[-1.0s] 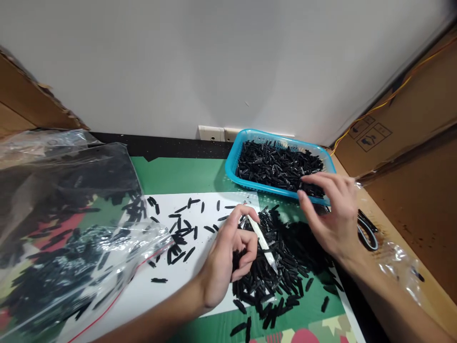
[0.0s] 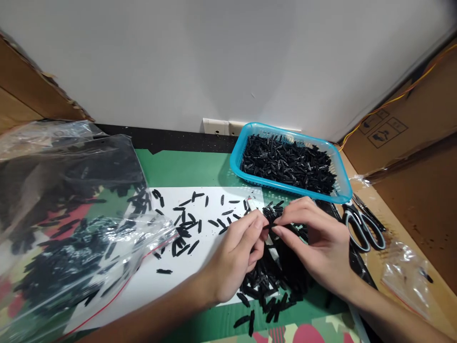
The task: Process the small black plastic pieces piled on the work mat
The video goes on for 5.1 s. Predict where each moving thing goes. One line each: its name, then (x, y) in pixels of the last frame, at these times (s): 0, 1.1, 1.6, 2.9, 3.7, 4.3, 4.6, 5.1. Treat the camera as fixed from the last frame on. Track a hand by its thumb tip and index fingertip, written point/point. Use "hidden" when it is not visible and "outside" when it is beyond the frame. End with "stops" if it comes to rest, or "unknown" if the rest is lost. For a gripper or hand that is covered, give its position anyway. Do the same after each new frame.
left hand: (264, 216)/(265, 239) (272, 226)/(264, 243) (271, 221)/(262, 243) (268, 218)/(258, 241) (268, 218)/(258, 241) (252, 210)/(254, 233) (251, 210)/(258, 233) (256, 217)/(261, 244)
right hand: (276, 229)/(275, 229) (275, 222)/(274, 229) (277, 221)/(274, 231) (276, 233)/(276, 231) (277, 226)/(273, 226) (306, 197)/(299, 193) (242, 287)/(234, 287) (250, 276)/(242, 273)

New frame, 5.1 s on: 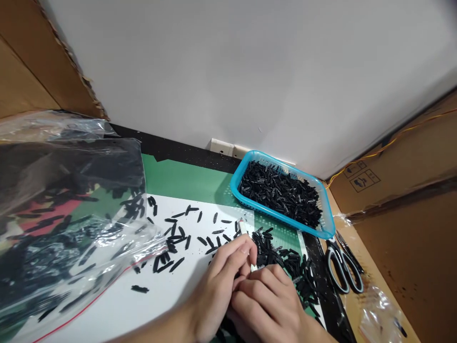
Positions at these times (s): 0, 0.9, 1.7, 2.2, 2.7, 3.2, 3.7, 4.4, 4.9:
small black plastic piece: hidden (251, 257) (260, 248) (260, 246) (257, 247) (258, 246) (258, 247) hidden hidden
left hand: (251, 240)/(252, 270) (254, 241)/(252, 261) (257, 246)/(251, 264) (258, 246)/(251, 259) (259, 247)/(252, 260) (260, 248)/(255, 259) (255, 239)/(252, 264) (252, 238)/(253, 259) (236, 233)/(248, 233)
right hand: (237, 305)/(227, 300) (260, 265)/(251, 267) (262, 250)/(263, 250) (263, 249)/(263, 248) (256, 257)/(260, 252) (259, 255)/(261, 254) (260, 252)/(260, 254) (270, 206)/(267, 193) (238, 279)/(234, 286)

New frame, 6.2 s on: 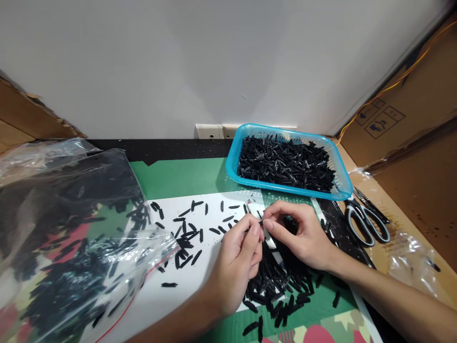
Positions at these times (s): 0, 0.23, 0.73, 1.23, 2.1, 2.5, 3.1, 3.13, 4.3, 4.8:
small black plastic piece: hidden hidden hidden hidden hidden (252, 226) (258, 223) stops
left hand: (261, 220)/(261, 243) (261, 220)/(262, 243) (260, 222)/(260, 243) (259, 220)/(261, 244) (238, 223)/(253, 218) (249, 223)/(259, 227) (255, 221)/(259, 240) (256, 221)/(258, 242) (265, 226)/(259, 248) (259, 222)/(256, 246)
right hand: (261, 221)/(264, 228) (261, 219)/(265, 234) (261, 225)/(265, 232) (273, 222)/(271, 230) (243, 266)/(239, 266) (259, 233)/(258, 242) (265, 216)/(266, 224) (265, 216)/(266, 224) (265, 214)/(267, 230) (266, 219)/(261, 224)

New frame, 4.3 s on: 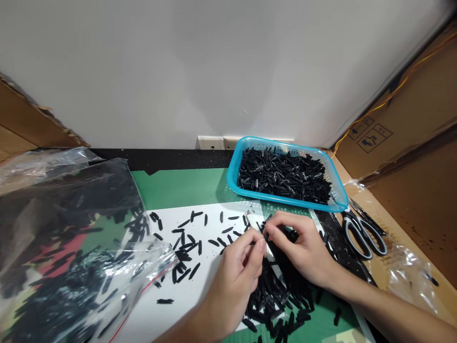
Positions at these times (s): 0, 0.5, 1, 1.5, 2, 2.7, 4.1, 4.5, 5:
left hand: (266, 237)/(260, 261) (260, 233)/(257, 259) (259, 233)/(262, 260) (239, 231)/(259, 230) unknown
right hand: (266, 225)/(269, 242) (267, 231)/(262, 236) (286, 195)/(289, 173) (251, 287)/(246, 282) (253, 274)/(244, 276) (272, 236)/(272, 242) (283, 237)/(279, 246) (276, 186)/(273, 190) (252, 277)/(246, 276)

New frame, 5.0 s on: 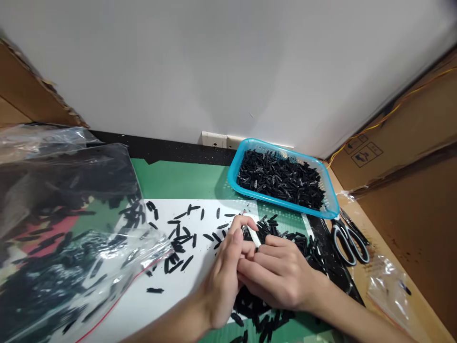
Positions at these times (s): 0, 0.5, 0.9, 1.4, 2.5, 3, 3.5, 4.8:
left hand: (241, 225)/(255, 235) (257, 239)/(258, 237) (258, 237)/(260, 241) (253, 235)/(258, 242) (254, 229)/(250, 258) (259, 232)/(253, 259) (259, 231)/(250, 257) (238, 228)/(250, 232)
right hand: (244, 272)/(238, 271) (241, 278)/(238, 284) (247, 270)/(243, 284) (248, 267)/(244, 282) (260, 230)/(263, 237) (261, 239)/(261, 248) (259, 240)/(261, 242) (235, 269)/(234, 275)

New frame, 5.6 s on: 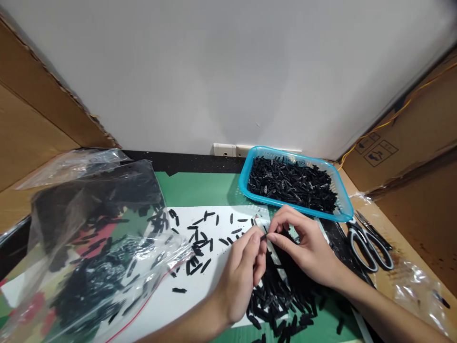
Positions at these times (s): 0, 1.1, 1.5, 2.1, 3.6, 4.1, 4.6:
left hand: (261, 228)/(263, 251) (267, 231)/(264, 251) (267, 232)/(264, 252) (267, 230)/(264, 249) (261, 235)/(268, 236) (264, 230)/(262, 253) (267, 231)/(265, 251)
right hand: (268, 232)/(271, 238) (263, 239)/(269, 236) (266, 236)/(268, 232) (266, 235)/(265, 234) (255, 273)/(251, 280) (268, 229)/(275, 233) (266, 232)/(272, 234)

